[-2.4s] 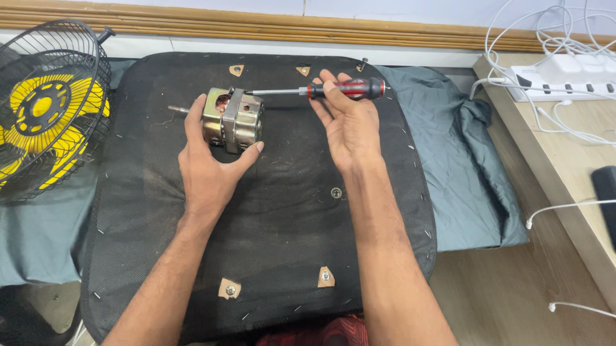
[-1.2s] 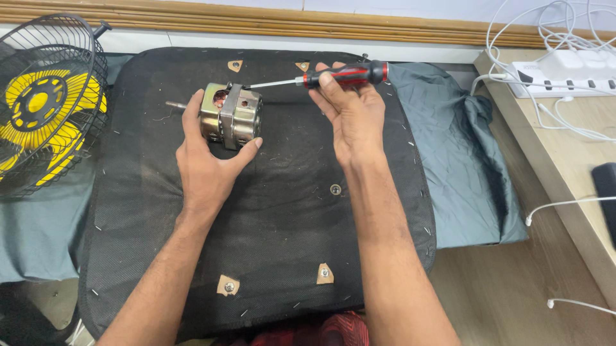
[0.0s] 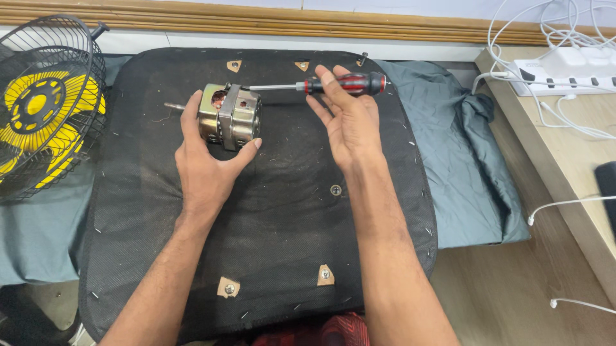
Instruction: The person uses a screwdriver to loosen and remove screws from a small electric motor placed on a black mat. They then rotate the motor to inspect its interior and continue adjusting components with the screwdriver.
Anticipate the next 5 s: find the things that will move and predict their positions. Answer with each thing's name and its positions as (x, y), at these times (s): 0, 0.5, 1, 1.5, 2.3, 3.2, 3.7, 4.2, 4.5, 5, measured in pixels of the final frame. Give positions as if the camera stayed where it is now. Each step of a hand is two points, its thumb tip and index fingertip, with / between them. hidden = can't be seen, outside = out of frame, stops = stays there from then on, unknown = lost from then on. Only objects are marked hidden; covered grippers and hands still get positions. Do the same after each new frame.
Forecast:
right hand: (328, 79)/(334, 68) (324, 82)/(332, 68) (326, 80)/(327, 75) (323, 79)/(336, 64) (325, 84)/(328, 83) (320, 80)/(334, 70) (323, 86)/(331, 83) (317, 82)/(330, 65) (323, 84)/(331, 66) (326, 83)/(329, 79)

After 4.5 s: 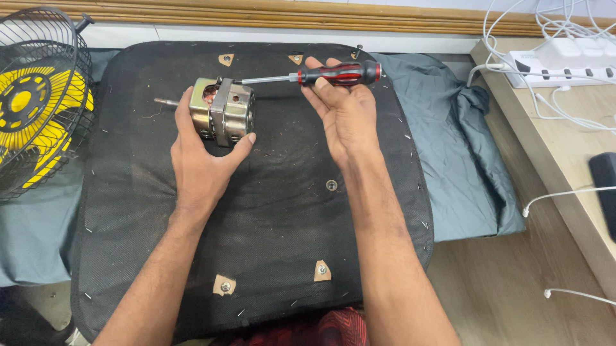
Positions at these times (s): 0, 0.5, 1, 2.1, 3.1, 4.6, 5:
small metal electric motor: (221, 111) (224, 112) (222, 114) (225, 113) (222, 113) (202, 107) (203, 107)
red and black screwdriver: (311, 77) (313, 81) (312, 80) (315, 80) (313, 81) (309, 124) (310, 123)
left hand: (251, 138)/(191, 88) (253, 139)/(195, 89) (254, 139)/(197, 92) (254, 138)/(200, 98) (252, 138)/(198, 98) (221, 121)/(171, 108) (231, 125)/(171, 111)
right hand: (320, 78)/(328, 60) (323, 77)/(326, 73) (323, 75)/(330, 61) (328, 78)/(334, 67) (326, 70)/(323, 72) (336, 121)/(327, 123) (336, 118)/(324, 122)

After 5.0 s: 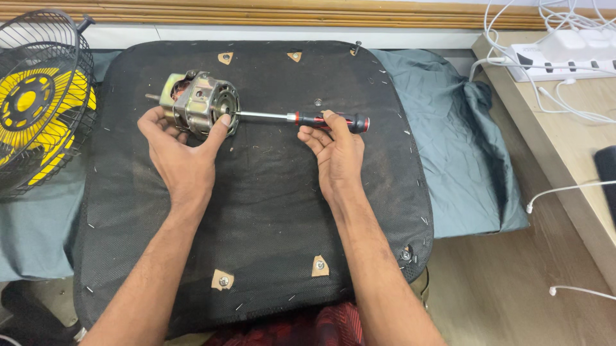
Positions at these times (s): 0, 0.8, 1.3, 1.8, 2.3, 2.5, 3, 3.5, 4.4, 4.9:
red and black screwdriver: (304, 118) (306, 116) (290, 123) (302, 135) (292, 120) (289, 119) (280, 111) (280, 116) (275, 118) (324, 125)
left hand: (226, 121)/(167, 109) (237, 126)/(176, 107) (241, 128)/(181, 112) (239, 126)/(179, 109) (235, 124)/(175, 91) (213, 117)/(176, 90) (202, 121)/(166, 95) (202, 121)/(162, 95) (204, 121)/(164, 96) (207, 118)/(172, 95)
right hand: (329, 112)/(319, 117) (332, 110)/(322, 117) (314, 116)/(301, 121) (328, 104)/(316, 126) (314, 114)/(306, 117) (311, 113)/(305, 107) (293, 106)/(298, 91) (298, 114)/(291, 97) (290, 103)/(290, 93) (342, 98)/(338, 101)

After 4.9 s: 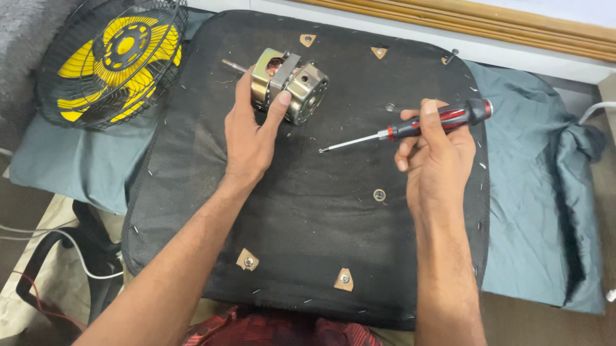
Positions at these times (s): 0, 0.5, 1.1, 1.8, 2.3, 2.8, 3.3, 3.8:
small metal electric motor: (287, 86) (308, 85) (295, 75) (305, 60) (287, 73) (308, 73) (319, 79) (331, 100)
red and black screwdriver: (402, 130) (442, 112) (428, 101) (426, 105) (415, 105) (385, 121) (379, 128) (379, 149)
left hand: (285, 95)/(258, 65) (307, 93)/(284, 62) (320, 98)/(271, 60) (294, 32)/(318, 44) (263, 48)/(303, 71) (293, 65)/(316, 57) (320, 91)/(327, 63) (329, 132)/(340, 68)
right hand: (434, 104)/(426, 106) (441, 95)/(471, 82) (417, 83)/(440, 81) (421, 87)/(438, 92) (397, 85)/(406, 98) (360, 55)/(353, 83) (369, 74)/(355, 83) (351, 89)/(357, 114)

